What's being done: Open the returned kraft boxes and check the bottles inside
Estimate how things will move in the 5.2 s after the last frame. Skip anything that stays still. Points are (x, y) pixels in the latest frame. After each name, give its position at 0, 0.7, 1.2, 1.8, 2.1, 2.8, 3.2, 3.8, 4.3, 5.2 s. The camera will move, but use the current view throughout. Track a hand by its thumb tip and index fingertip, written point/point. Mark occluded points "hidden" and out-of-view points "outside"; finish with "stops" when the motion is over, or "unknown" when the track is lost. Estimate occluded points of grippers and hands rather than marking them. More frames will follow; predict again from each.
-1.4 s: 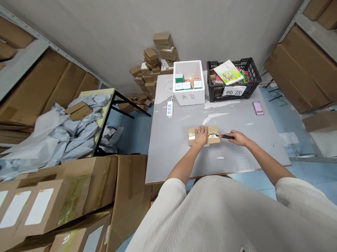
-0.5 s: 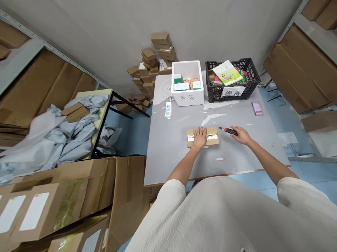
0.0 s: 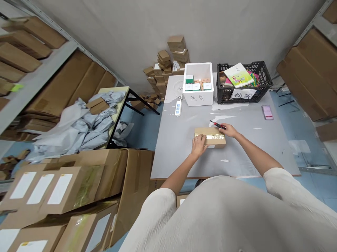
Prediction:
red and black utility knife: (219, 125) (221, 130) (215, 121) (225, 135) (229, 134) (225, 134) (227, 136) stops
left hand: (208, 145)/(207, 136) (209, 137)/(206, 132) (215, 150)/(212, 132) (209, 147)/(212, 138) (213, 147)/(214, 140) stops
right hand: (219, 129)/(218, 127) (220, 134)/(221, 132) (214, 124)/(216, 123) (223, 136)/(224, 138) (229, 137)/(230, 137) (229, 135)/(227, 135) (229, 140)/(230, 139) stops

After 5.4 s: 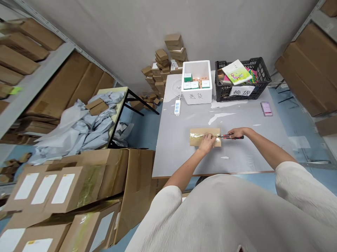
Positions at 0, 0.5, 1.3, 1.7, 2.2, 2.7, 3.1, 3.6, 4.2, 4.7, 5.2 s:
red and black utility knife: (229, 137) (230, 137) (230, 135) (228, 138) (227, 137) (228, 135) (229, 134) (229, 133) (228, 132) (237, 123) (235, 131)
left hand: (212, 146)/(215, 138) (211, 145)/(215, 137) (210, 136)/(212, 128) (211, 135)/(212, 127) (211, 134)/(212, 128) (210, 134)/(212, 128) (210, 134)/(212, 128) (210, 134)/(212, 128) (210, 134)/(212, 129) (210, 134)/(211, 128) (201, 134)/(200, 127)
right hand: (230, 140)/(230, 139) (230, 142)/(231, 141) (229, 138)/(226, 136) (229, 141)/(225, 136) (229, 140)/(226, 135) (230, 139)/(227, 135) (231, 138)/(227, 134) (233, 137)/(229, 132) (231, 136)/(227, 131) (238, 129)/(237, 124) (235, 136)/(236, 133)

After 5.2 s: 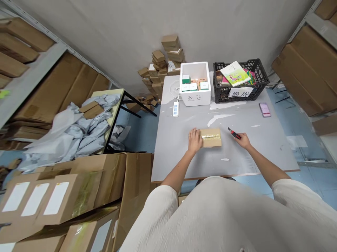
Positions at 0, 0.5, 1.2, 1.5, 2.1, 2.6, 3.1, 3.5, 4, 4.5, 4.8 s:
red and black utility knife: (235, 134) (235, 142) (232, 146) (229, 149) stops
left hand: (200, 137)/(200, 130) (194, 144)/(191, 137) (194, 143)/(191, 136) (194, 143)/(193, 137) (194, 142)/(193, 138) (195, 155)/(198, 147) (197, 152)/(195, 141) (195, 153)/(191, 139) (194, 152)/(191, 136) (194, 149)/(194, 127) (195, 149)/(193, 128)
right hand: (235, 138)/(235, 135) (237, 146)/(239, 143) (217, 138)/(215, 127) (216, 130)/(215, 129) (216, 125)/(216, 126) (214, 133)/(216, 128) (211, 135)/(215, 126) (215, 133)/(215, 126) (229, 135)/(228, 130) (227, 134)/(224, 132) (211, 136)/(208, 134)

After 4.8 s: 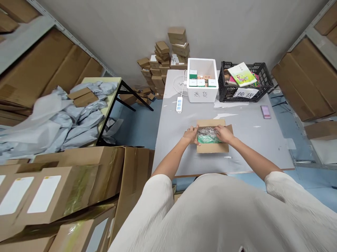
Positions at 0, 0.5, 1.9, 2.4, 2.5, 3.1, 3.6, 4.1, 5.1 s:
small kraft shipping box: (213, 137) (211, 136) (213, 137) (213, 136) (213, 136) (212, 136) (213, 137) (210, 130) (204, 110)
clear bubble wrap piece: (210, 132) (207, 134) (237, 134) stops
green and white product carton: (209, 139) (209, 139) (209, 139) (207, 140) (207, 140) (208, 135) (218, 123) (232, 115) (216, 131)
left hand: (200, 145)/(198, 124) (200, 147)/(198, 125) (199, 146)/(197, 125) (201, 146)/(198, 125) (200, 147)/(198, 125) (200, 147)/(198, 125) (202, 146)/(201, 134) (199, 139)/(203, 135) (196, 124)/(197, 113)
right hand: (217, 133)/(214, 131) (213, 135)/(209, 131) (237, 117)/(235, 114) (213, 141)/(211, 140) (213, 143)/(211, 140) (215, 140)/(211, 134) (225, 132)/(226, 123) (236, 125)/(241, 117) (219, 140)/(221, 127)

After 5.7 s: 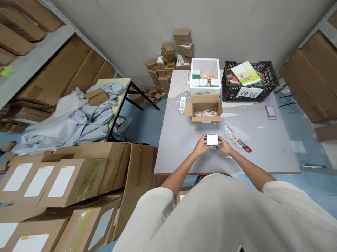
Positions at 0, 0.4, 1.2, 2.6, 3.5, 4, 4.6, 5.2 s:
light green bottle with silver cap: hidden hidden hidden (212, 144) (212, 144) (213, 143) (212, 137) (212, 136)
left hand: (213, 146)/(210, 135) (214, 153)/(210, 142) (212, 152)/(210, 141) (212, 151)/(210, 141) (211, 151)/(209, 143) (214, 150)/(211, 142) (213, 145)/(211, 137) (214, 144)/(210, 134)
right hand: (214, 148)/(214, 137) (216, 152)/(214, 142) (216, 150)/(214, 141) (215, 145)/(215, 141) (220, 143)/(217, 138) (215, 145)/(216, 143) (211, 144)/(211, 137) (213, 142)/(214, 136)

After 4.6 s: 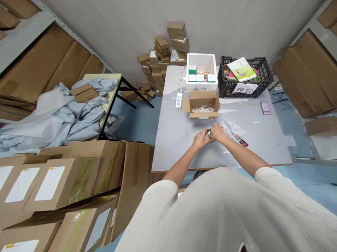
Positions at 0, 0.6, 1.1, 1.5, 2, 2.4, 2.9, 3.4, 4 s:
green and white product carton: (209, 136) (208, 135) (204, 132) (192, 129) stops
light green bottle with silver cap: (210, 133) (210, 131) (210, 124) (217, 124) (216, 133) (215, 133) (219, 135) (218, 130) (218, 127)
left hand: (211, 140)/(209, 133) (212, 140)/(208, 130) (206, 135)/(202, 125) (193, 133)/(187, 123) (190, 131)/(182, 121) (207, 144)/(209, 138) (222, 145)/(216, 135) (217, 133)/(220, 131) (221, 134)/(216, 129)
right hand: (209, 139)/(209, 133) (211, 137)/(212, 132) (215, 123)/(216, 121) (219, 125)/(223, 123) (217, 136)/(218, 132) (217, 136)/(217, 133) (221, 125)/(226, 130) (222, 122)/(216, 127) (220, 119)/(218, 122)

